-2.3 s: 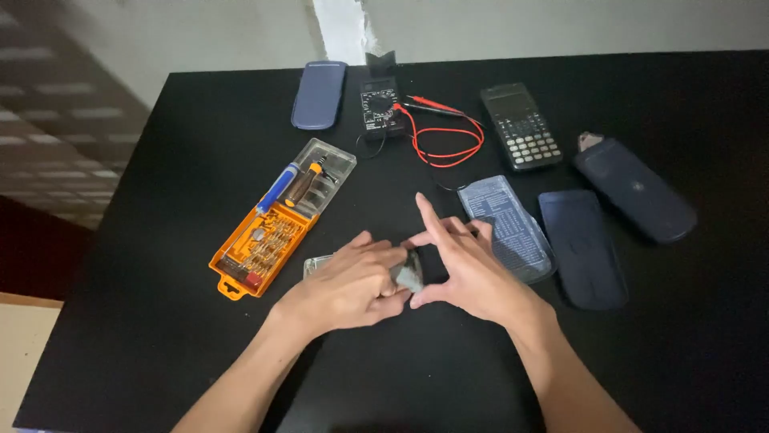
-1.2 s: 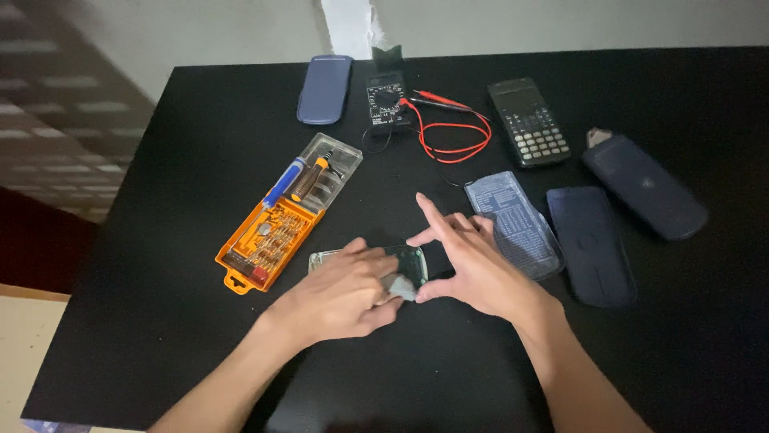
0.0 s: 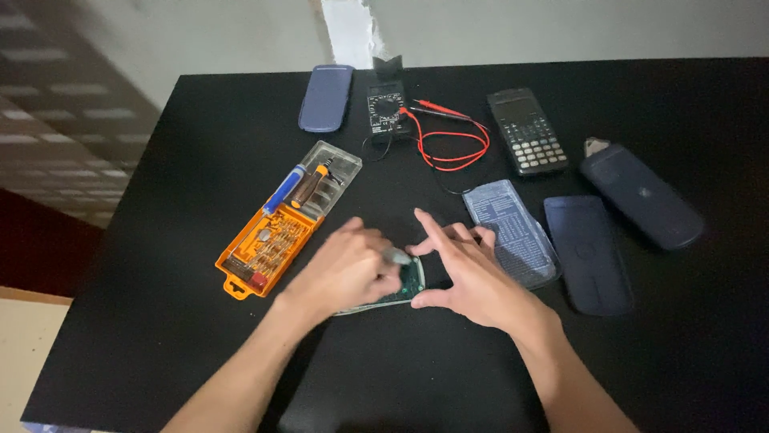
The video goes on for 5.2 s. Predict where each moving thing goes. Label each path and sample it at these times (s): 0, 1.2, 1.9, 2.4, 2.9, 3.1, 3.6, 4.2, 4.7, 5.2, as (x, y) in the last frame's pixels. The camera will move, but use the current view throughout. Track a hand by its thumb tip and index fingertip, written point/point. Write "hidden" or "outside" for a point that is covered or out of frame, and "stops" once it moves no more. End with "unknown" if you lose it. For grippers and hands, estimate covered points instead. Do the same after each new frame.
grey cleaning cloth: (396, 257) (387, 264) (401, 291) (371, 267) (357, 267) (386, 299) (345, 271) (349, 258) (353, 294) (354, 312)
green circuit board: (406, 279) (399, 281) (398, 271) (391, 279) (386, 279) (388, 276) (382, 280) stops
grey calculator front shell: (379, 303) (384, 303) (322, 274) (379, 304) (373, 305) (324, 274) (370, 307) (368, 308) (330, 279) (330, 282)
left hand: (400, 272)/(382, 286) (393, 281)/(372, 293) (408, 311)/(380, 315) (382, 283)/(359, 294) (371, 285)/(348, 294) (398, 321)/(372, 329) (361, 295)/(337, 304) (356, 267)/(339, 291) (359, 305)/(347, 310) (362, 328)/(347, 340)
right hand: (417, 306)/(419, 210) (417, 303)/(416, 218) (416, 303)/(416, 221) (416, 304)/(416, 221) (418, 303)/(414, 222) (417, 306)/(416, 222) (417, 306)/(416, 222) (416, 303)/(414, 222) (417, 307)/(410, 230) (416, 308)/(410, 230)

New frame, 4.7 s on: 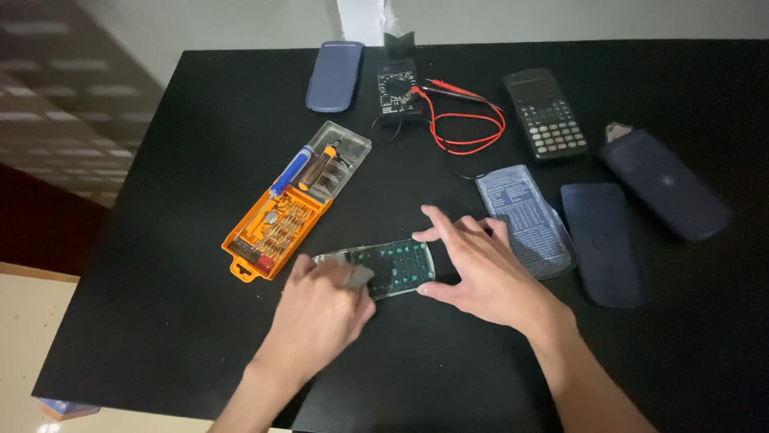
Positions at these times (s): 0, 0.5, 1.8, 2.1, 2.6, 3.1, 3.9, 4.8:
grey cleaning cloth: (359, 277) (361, 295) (381, 292) (413, 283) (378, 290) (370, 291) (420, 268) (416, 280)
green circuit board: (390, 267) (388, 268) (393, 264) (404, 251) (390, 263) (387, 264) (414, 247) (408, 254)
grey calculator front shell: (336, 261) (336, 264) (427, 263) (325, 262) (424, 261) (426, 262) (324, 263) (325, 264)
left hand: (365, 288)/(353, 292) (369, 311)/(353, 322) (381, 304)/(355, 312) (400, 294)/(374, 299) (374, 302)/(350, 310) (368, 308)/(339, 322) (417, 288)/(387, 295) (412, 295)/(393, 298)

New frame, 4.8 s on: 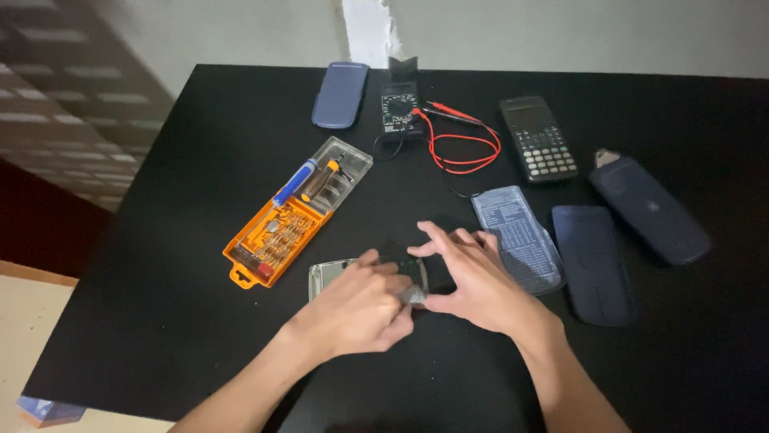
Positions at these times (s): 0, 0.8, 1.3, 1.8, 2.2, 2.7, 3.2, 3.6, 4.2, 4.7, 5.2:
grey cleaning cloth: (412, 295) (404, 266) (392, 263) (384, 269) (403, 265) (367, 281) (369, 279) (413, 277) (393, 293) (354, 297) (382, 306)
green circuit board: (405, 269) (414, 283) (405, 282) (402, 283) (408, 285) (390, 282) (390, 281) (394, 279) (399, 274) (381, 282) (385, 277)
grey calculator front shell: (324, 277) (424, 279) (424, 277) (425, 277) (374, 309) (391, 307) (386, 307) (318, 275) (316, 274) (375, 309) (318, 275)
left hand: (408, 310)/(390, 312) (408, 282)/(381, 294) (400, 279)/(373, 290) (387, 285)/(356, 296) (407, 282)/(372, 288) (371, 298)/(338, 310) (371, 305)/(336, 313) (411, 296)/(378, 304) (388, 305)/(363, 312) (355, 313)/(318, 330) (383, 323)/(339, 334)

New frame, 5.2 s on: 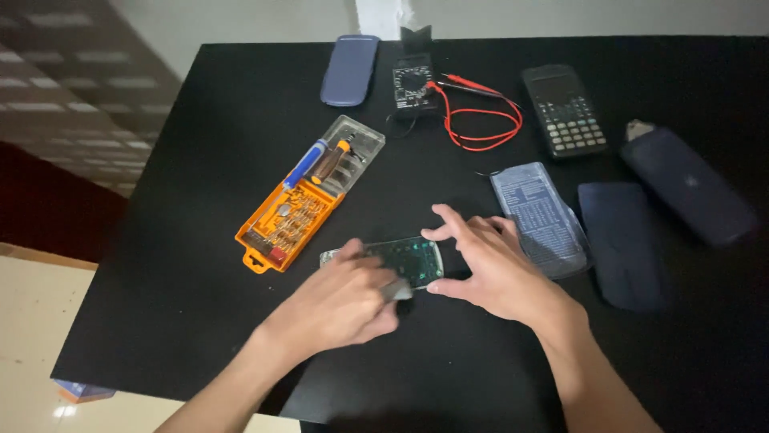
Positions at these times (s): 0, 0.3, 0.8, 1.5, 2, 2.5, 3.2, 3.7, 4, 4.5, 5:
grey cleaning cloth: (398, 290) (408, 290) (394, 291) (417, 275) (427, 262) (422, 243) (391, 250) (369, 275) (375, 267) (368, 245) (375, 302)
green circuit board: (400, 261) (403, 260) (399, 263) (416, 257) (433, 274) (427, 269) (410, 265) (397, 266) (400, 265) (403, 265) (395, 267)
grey calculator front shell: (332, 259) (333, 259) (330, 257) (332, 260) (332, 261) (389, 295) (401, 291) (393, 293) (399, 291) (398, 292) (343, 272)
left hand: (399, 308)/(355, 318) (403, 306)/(380, 311) (388, 306)/(349, 319) (415, 291)/(377, 301) (427, 278)/(394, 287) (424, 254)/(400, 269) (390, 266)/(360, 278) (375, 289)/(340, 305) (379, 283)/(358, 299) (383, 266)/(365, 265) (387, 321)/(368, 323)
right hand: (436, 288)/(432, 206) (434, 292)/(429, 213) (436, 290)/(430, 207) (439, 290)/(430, 209) (440, 288)/(431, 209) (440, 288)/(435, 211) (438, 290)/(430, 211) (439, 292)/(429, 212) (438, 290)/(430, 211) (436, 293)/(426, 220) (437, 292)/(427, 224)

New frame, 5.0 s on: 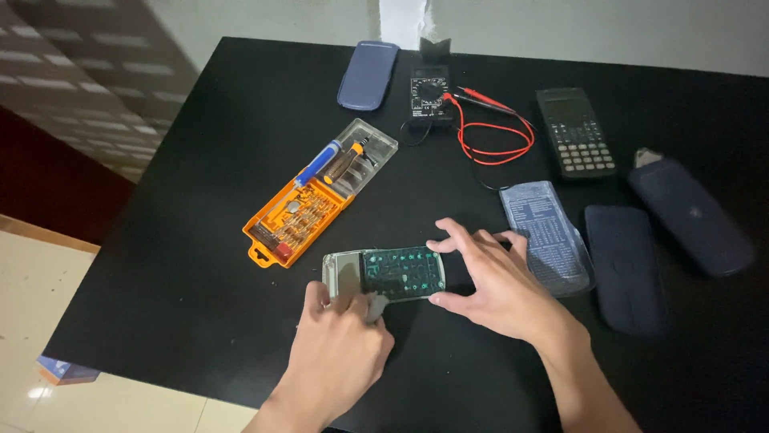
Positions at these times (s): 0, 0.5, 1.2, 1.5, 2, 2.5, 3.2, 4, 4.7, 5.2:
grey cleaning cloth: (375, 306) (398, 302) (379, 303) (409, 291) (400, 274) (354, 271) (331, 249) (339, 252) (319, 249) (310, 308)
green circuit board: (398, 273) (399, 272) (397, 272) (407, 268) (416, 271) (395, 273) (396, 275) (398, 276) (388, 277) (394, 271)
grey calculator front shell: (346, 273) (332, 269) (347, 269) (328, 271) (440, 279) (373, 314) (353, 313) (343, 334) stops
left hand: (386, 326)/(366, 327) (405, 316)/(378, 325) (382, 319)/(339, 335) (411, 309)/(377, 325) (403, 290)/(365, 302) (347, 286)/(334, 305) (348, 319)/(346, 239) (359, 319)/(354, 237) (349, 320)/(333, 226) (341, 290)/(350, 320)
right hand: (438, 301)/(433, 232) (438, 302)/(432, 230) (437, 299)/(433, 223) (435, 301)/(433, 223) (436, 300)/(433, 223) (437, 302)/(432, 232) (429, 305)/(424, 224) (428, 304)/(428, 221) (425, 311)/(434, 203) (439, 272)/(451, 193)

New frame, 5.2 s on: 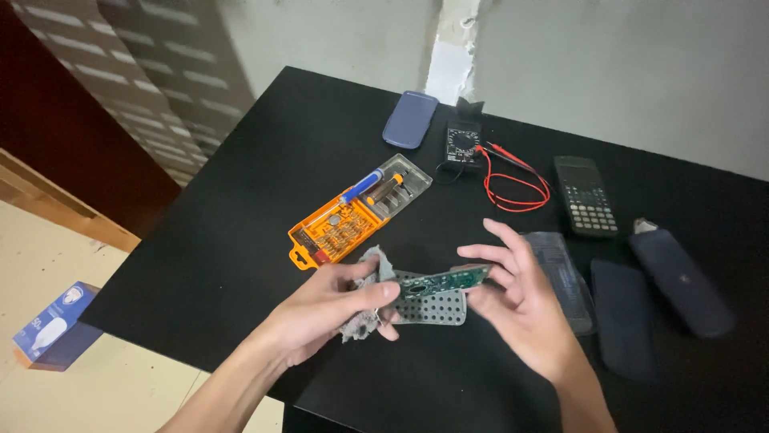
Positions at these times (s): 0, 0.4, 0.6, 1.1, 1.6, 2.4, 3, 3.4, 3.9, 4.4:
grey cleaning cloth: (365, 301) (357, 321) (346, 313) (356, 256) (349, 258) (387, 268) (396, 266) stops
green circuit board: (435, 283) (425, 290) (426, 291) (421, 290) (422, 293) (428, 296) stops
left hand: (398, 288)/(395, 318) (388, 278)/(407, 305) (370, 264)/(390, 293) (378, 284)/(363, 235) (369, 307)/(355, 235) (383, 328)/(391, 247) (380, 322)/(390, 284) (378, 326)/(388, 286) (374, 326)/(386, 280) (382, 325)/(390, 275)
right hand: (470, 292)/(486, 226) (455, 313)/(443, 259) (450, 316)/(447, 264) (429, 323)/(440, 268) (430, 328)/(435, 278) (438, 329)/(440, 277) (444, 332)/(441, 275) (455, 327)/(450, 265) (458, 330)/(452, 265) (457, 328)/(452, 271)

